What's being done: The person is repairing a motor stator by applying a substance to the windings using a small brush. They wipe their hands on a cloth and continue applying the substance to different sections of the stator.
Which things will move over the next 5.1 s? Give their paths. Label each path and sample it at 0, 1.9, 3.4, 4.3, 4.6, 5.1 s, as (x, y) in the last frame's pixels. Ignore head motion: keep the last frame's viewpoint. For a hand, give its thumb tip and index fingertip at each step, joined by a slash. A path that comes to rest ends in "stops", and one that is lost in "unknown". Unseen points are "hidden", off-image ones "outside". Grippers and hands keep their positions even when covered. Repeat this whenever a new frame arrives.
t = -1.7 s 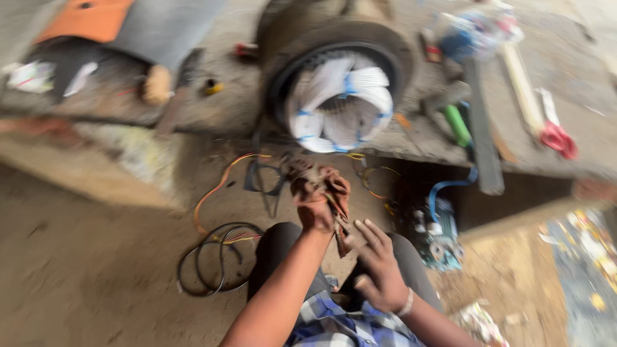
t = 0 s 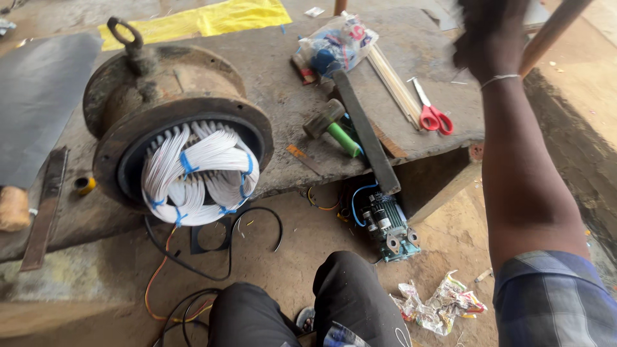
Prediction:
reddish-brown cloth rag: (474, 34) hidden (346, 77) stops
motor stator with white windings: (180, 130) (180, 130) (180, 130) (204, 108) (215, 113) (181, 118)
left hand: (187, 342)/(176, 329) outside (66, 42)/(80, 42) (135, 42)/(154, 47) (108, 123)/(111, 115) (102, 39)/(140, 50)
right hand: (471, 26)/(484, 6) (467, 315)/(479, 309) (286, 139)/(300, 106) (267, 105)/(280, 77) (261, 51)/(265, 46) (236, 113)/(257, 80)

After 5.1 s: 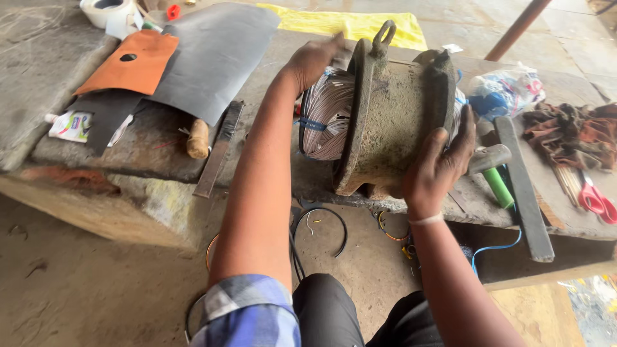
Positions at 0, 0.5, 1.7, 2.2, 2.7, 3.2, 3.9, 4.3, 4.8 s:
motor stator with white windings: (390, 120) (394, 114) (401, 146) (388, 136) (396, 130) stops
small orange scraper blade: (455, 200) (455, 200) (455, 200) (455, 200) (455, 200) (436, 189) (463, 177) (467, 162) (451, 173)
left hand: (339, 28)/(345, 44) (350, 99)/(344, 104) (323, 145)/(305, 120) (343, 191)/(307, 154) (332, 239)/(299, 198) (280, 278)/(250, 253) (432, 24)/outside (424, 35)/(410, 31) (424, 34)/(417, 36)
right hand: (453, 135)/(477, 110) (482, 85)/(474, 69) unknown

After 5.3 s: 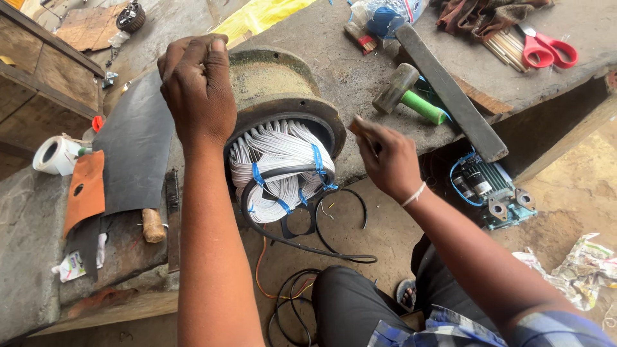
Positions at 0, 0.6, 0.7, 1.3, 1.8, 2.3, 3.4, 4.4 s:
small orange scraper blade: (360, 130) (364, 132) (347, 113) (338, 108) (348, 121) (336, 111) hidden (309, 95)
left hand: (216, 44)/(223, 44) (216, 45)/(219, 44) (215, 45)/(220, 46) (166, 50)/(196, 40) (158, 52)/(189, 40) (157, 52)/(187, 42) (152, 49)/(172, 30) (183, 32)/(187, 26)
right hand: (354, 132)/(353, 114) (357, 136)/(355, 118) (355, 132)/(351, 110) (347, 126)/(344, 105) (344, 120)/(341, 97) (340, 121)/(334, 99) (315, 107)/(294, 85) (326, 105)/(305, 87)

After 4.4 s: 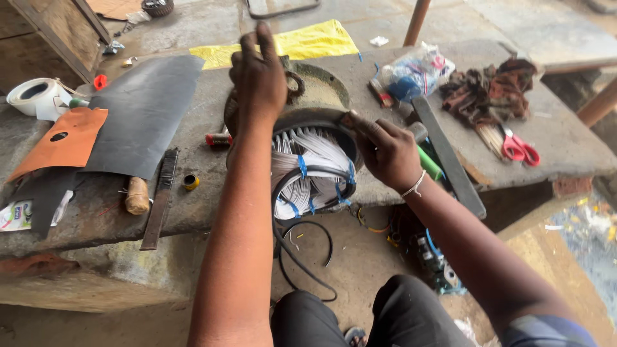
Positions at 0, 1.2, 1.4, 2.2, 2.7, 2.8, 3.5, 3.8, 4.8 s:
left hand: (263, 34)/(255, 31) (227, 304)/(224, 297) (244, 294)/(240, 289) (260, 297)/(255, 290) (260, 300)/(254, 292) (259, 300)/(254, 293) (266, 299)/(261, 292) stops
right hand: (356, 134)/(348, 113) (350, 125)/(339, 106) (351, 124)/(339, 105) (312, 123)/(299, 107) (295, 125)/(281, 114) (301, 124)/(290, 114) (323, 119)/(315, 107) (290, 112)/(279, 96) (325, 114)/(311, 99)

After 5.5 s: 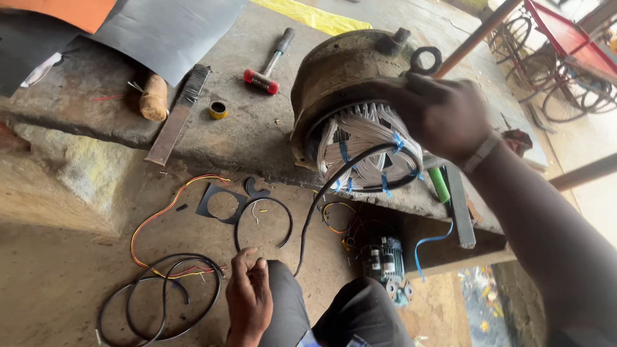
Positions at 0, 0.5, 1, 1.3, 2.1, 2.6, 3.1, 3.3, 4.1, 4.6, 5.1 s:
small orange scraper blade: hidden hidden hidden hidden hidden hidden (295, 233) (288, 256) (264, 123) (269, 123) (278, 113)
left hand: (260, 264)/(253, 252) (260, 263)/(253, 251) (267, 264)/(258, 250) (271, 265)/(262, 251) (276, 264)/(266, 250) (275, 262)/(266, 249) (286, 266)/(289, 247) (290, 271)/(302, 260) (264, 134)/(256, 134) (270, 126)/(263, 131) (274, 129)/(269, 132)
right hand: (386, 97)/(377, 83) (389, 93)/(378, 84) (371, 92)/(358, 88) (390, 90)/(377, 85) (361, 80)/(344, 81) (339, 92)/(323, 91) (319, 223)/(318, 211) (301, 264)/(302, 252) (326, 284)/(325, 273) (321, 283)/(319, 275) (324, 283)/(321, 277)

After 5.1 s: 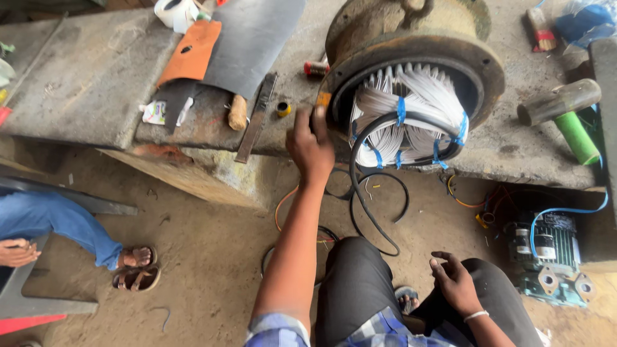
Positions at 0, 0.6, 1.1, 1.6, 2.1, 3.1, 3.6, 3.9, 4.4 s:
small orange scraper blade: (322, 101) (322, 106) (320, 102) (329, 81) (311, 118) (318, 121) (325, 97) (319, 108) (324, 97)
left hand: (320, 117)/(320, 120) (320, 111)/(322, 114) (317, 108)/(316, 112) (321, 96)/(317, 99) (308, 121)/(308, 127) (320, 122)/(321, 124) (323, 109)/(323, 113) (318, 114)/(319, 119) (318, 112)/(317, 113)
right hand: (430, 261)/(431, 255) (432, 260)/(433, 254) (433, 266)/(431, 258) (437, 262)/(433, 256) (437, 259)/(433, 254) (441, 260)/(440, 256) stops

